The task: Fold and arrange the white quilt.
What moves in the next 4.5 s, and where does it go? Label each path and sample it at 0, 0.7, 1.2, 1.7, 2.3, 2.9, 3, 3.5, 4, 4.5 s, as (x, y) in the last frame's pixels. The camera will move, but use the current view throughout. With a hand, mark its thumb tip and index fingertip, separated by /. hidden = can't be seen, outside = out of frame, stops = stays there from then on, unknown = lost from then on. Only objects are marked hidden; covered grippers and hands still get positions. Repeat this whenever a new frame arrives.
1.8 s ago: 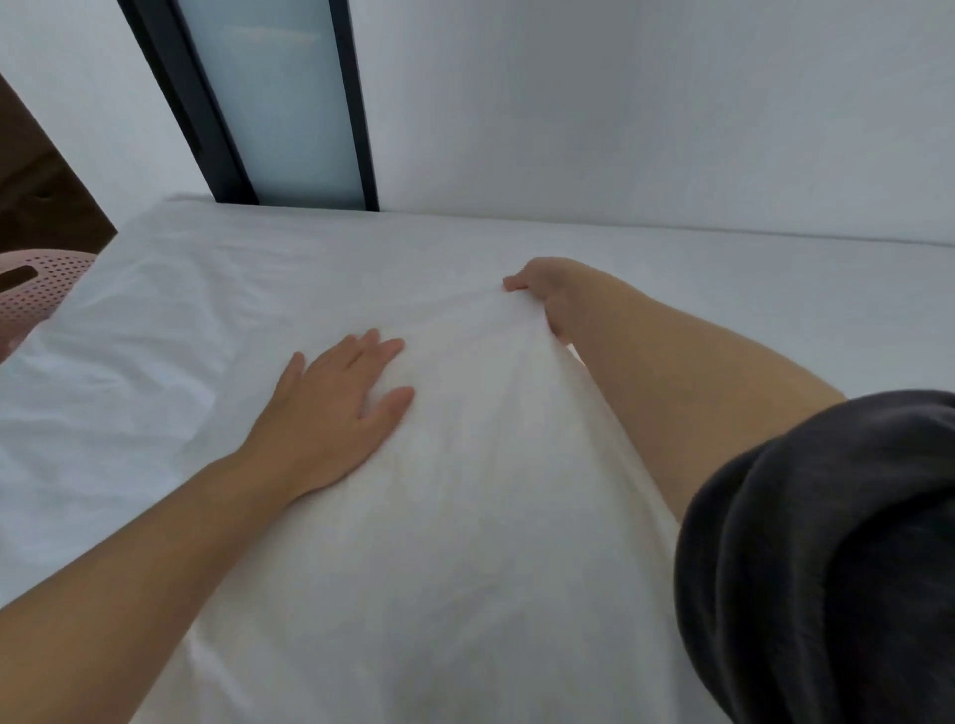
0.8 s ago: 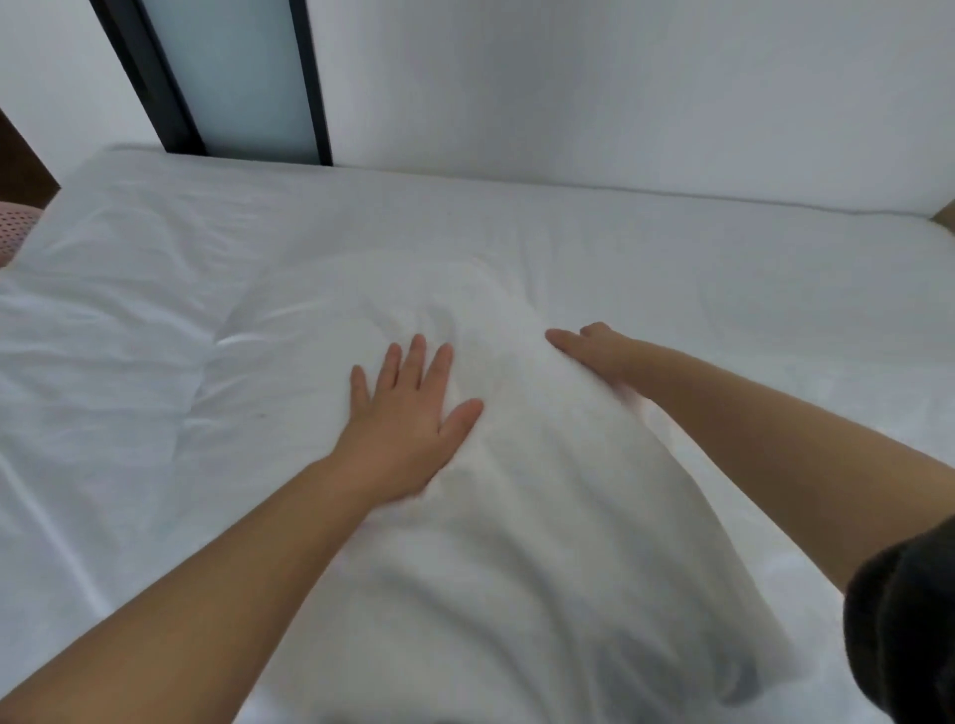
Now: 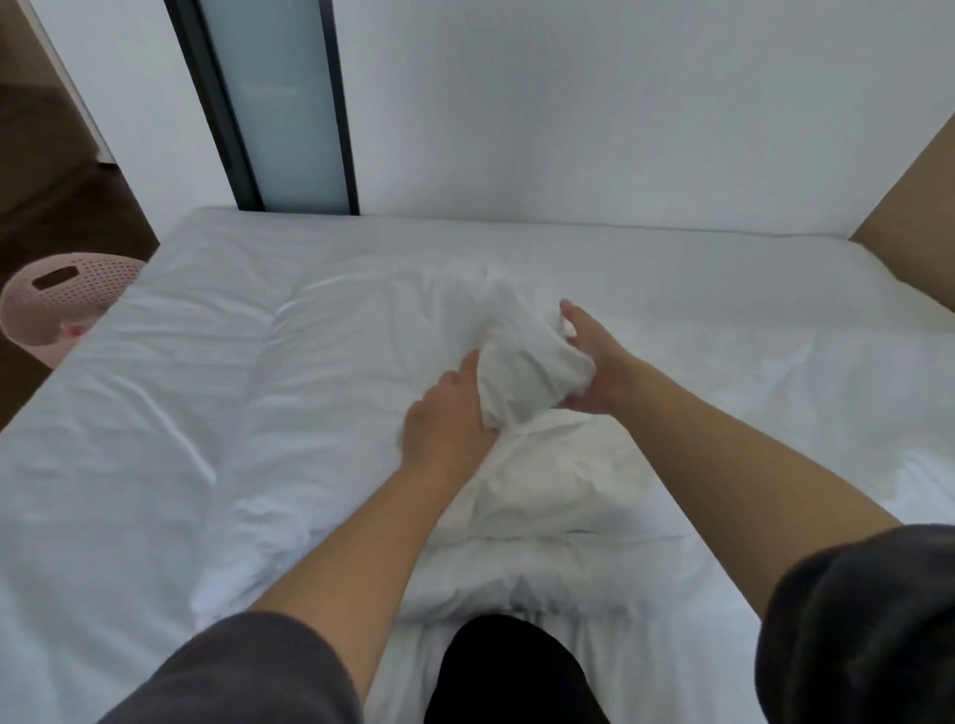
white quilt: (425, 433) (432, 433) (417, 402) (95, 431) (283, 401) (254, 420) (257, 422) (267, 441) (300, 444) (450, 450)
left hand: (507, 413)/(477, 348) (385, 345)/(378, 343) (337, 303)/(326, 279) outside (7, 451)/outside outside outside outside (269, 520)/(289, 515) (350, 531)/(337, 527)
right hand: (558, 303)/(516, 331) (535, 374)/(541, 390) (472, 269)/(469, 252) outside (107, 434)/(118, 399) (121, 480)/(113, 444) (123, 484)/(117, 449) (135, 518)/(142, 480) (371, 532)/(390, 482) (596, 532)/(587, 529)

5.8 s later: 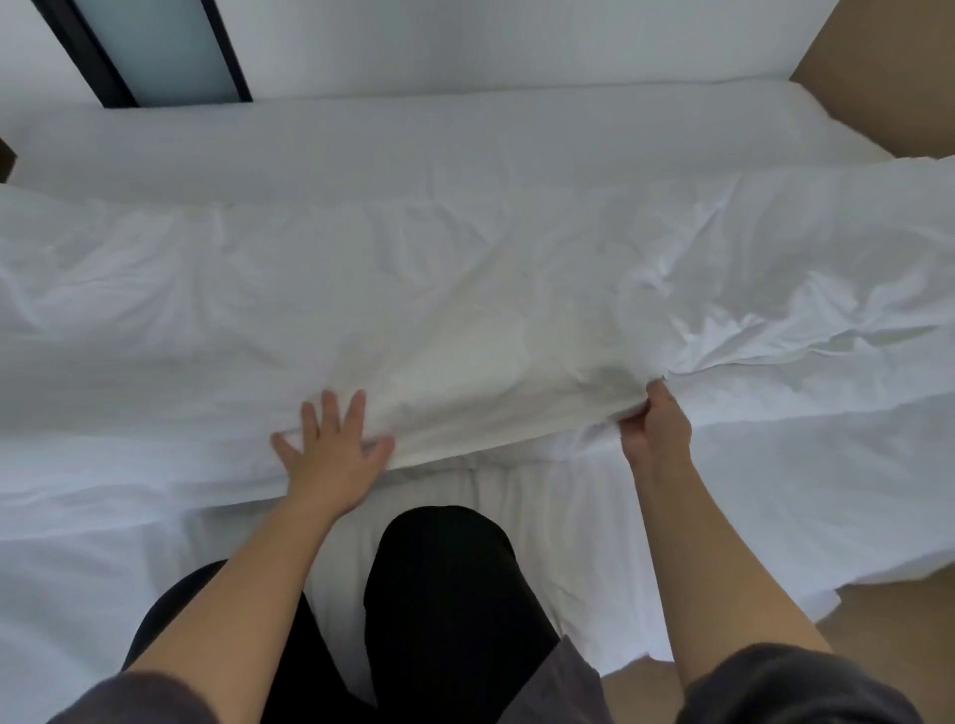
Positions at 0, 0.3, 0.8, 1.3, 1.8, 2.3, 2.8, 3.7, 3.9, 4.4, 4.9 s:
white quilt: (477, 321) (483, 330) (595, 322) (715, 289) (721, 290) (715, 294) (825, 292) (940, 266) (922, 267) (908, 270) (919, 259)
left hand: (387, 432)/(358, 385) (393, 443)/(356, 395) (579, 396)/(549, 341) (655, 351)/(605, 320) (670, 350)/(634, 312) (637, 362)/(609, 332) (792, 311)/(756, 274) outside/(918, 259) outside/(915, 270) outside/(922, 275) outside
right hand: (636, 382)/(635, 374) (616, 440)/(621, 431) (716, 362)/(688, 354) (816, 320)/(782, 326) (852, 361)/(839, 351) (888, 379)/(873, 374) outside/(950, 294) outside outside outside outside

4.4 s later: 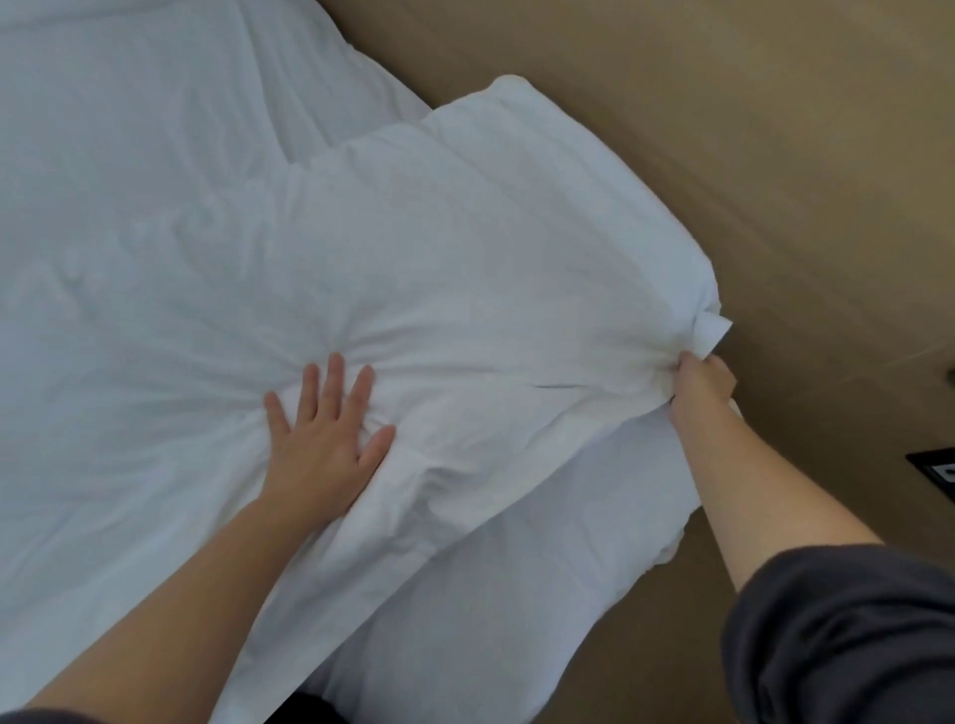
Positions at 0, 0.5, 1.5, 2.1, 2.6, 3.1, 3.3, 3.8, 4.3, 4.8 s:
white quilt: (358, 351) (261, 411) outside outside outside outside outside outside outside outside
left hand: (387, 426)/(365, 365) (373, 513)/(386, 448) unknown
right hand: (681, 356)/(686, 360) (637, 218)/(624, 214) outside outside outside outside outside outside outside outside

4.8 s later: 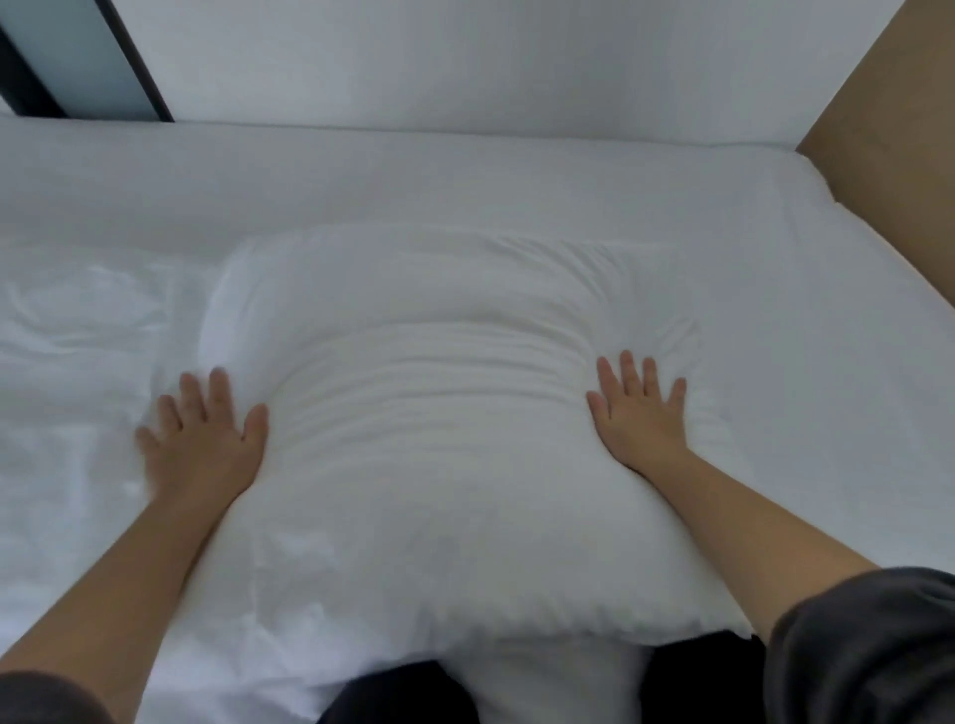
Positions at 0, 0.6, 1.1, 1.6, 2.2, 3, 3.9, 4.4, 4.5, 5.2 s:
white quilt: (403, 440) (389, 447) (373, 436) (216, 435) (90, 450) outside outside outside (244, 338) (367, 472)
left hand: (257, 409)/(212, 375) (299, 488)/(274, 434) (311, 474)/(275, 424) (92, 506)/(45, 485) outside outside outside (55, 362)/outside (205, 437)/(259, 452) (380, 607)/(459, 502)
right hand: (594, 392)/(605, 358) (573, 485)/(585, 431) (562, 456)/(571, 401) (263, 440)/(268, 382) (156, 466)/(164, 413) outside outside outside/(53, 41) (476, 171)/(394, 193) (873, 422)/(760, 407)

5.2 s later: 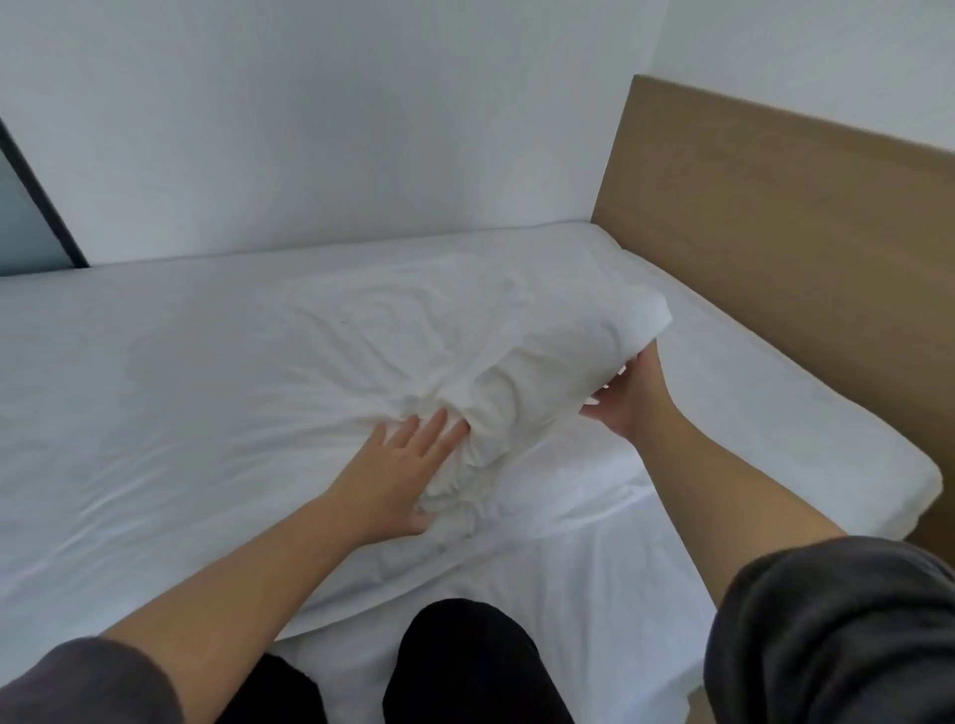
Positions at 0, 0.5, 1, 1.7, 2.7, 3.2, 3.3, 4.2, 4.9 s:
white quilt: (403, 425) (438, 411) (441, 400) (425, 417) (379, 409) (378, 419) (379, 422) (380, 433) (371, 437)
left hand: (429, 512)/(464, 418) (443, 464)/(512, 410) (516, 434)/(521, 393) (406, 377)/(397, 348) (320, 311)/(298, 290) (313, 356)/(287, 335) (304, 363)/(276, 342) (335, 482)/(318, 439) (221, 473)/(164, 465)
right hand: (627, 318)/(592, 334) (632, 337)/(610, 342) (638, 319)/(634, 336) (487, 333)/(503, 299) (411, 304)/(416, 279) (428, 340)/(436, 314) (437, 339)/(444, 314) (407, 462)/(407, 423) (507, 395)/(535, 370)

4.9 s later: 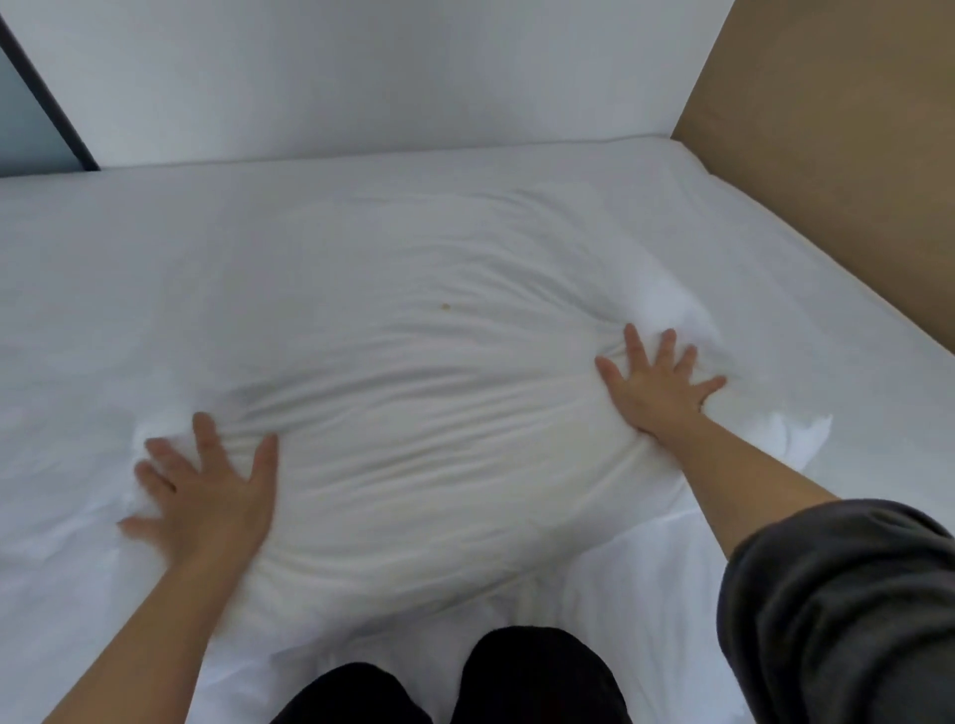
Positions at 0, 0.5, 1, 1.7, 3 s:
white quilt: (440, 403) (430, 399) (460, 397) (474, 351) (827, 235)
left hand: (268, 439)/(202, 423) (228, 401)/(153, 425) (251, 477)/(189, 499) (468, 487)/(453, 602) (801, 262)/(783, 276)
right hand: (601, 359)/(634, 328) (606, 327)/(665, 315) (628, 343)/(673, 311) (694, 345)/(719, 347) outside

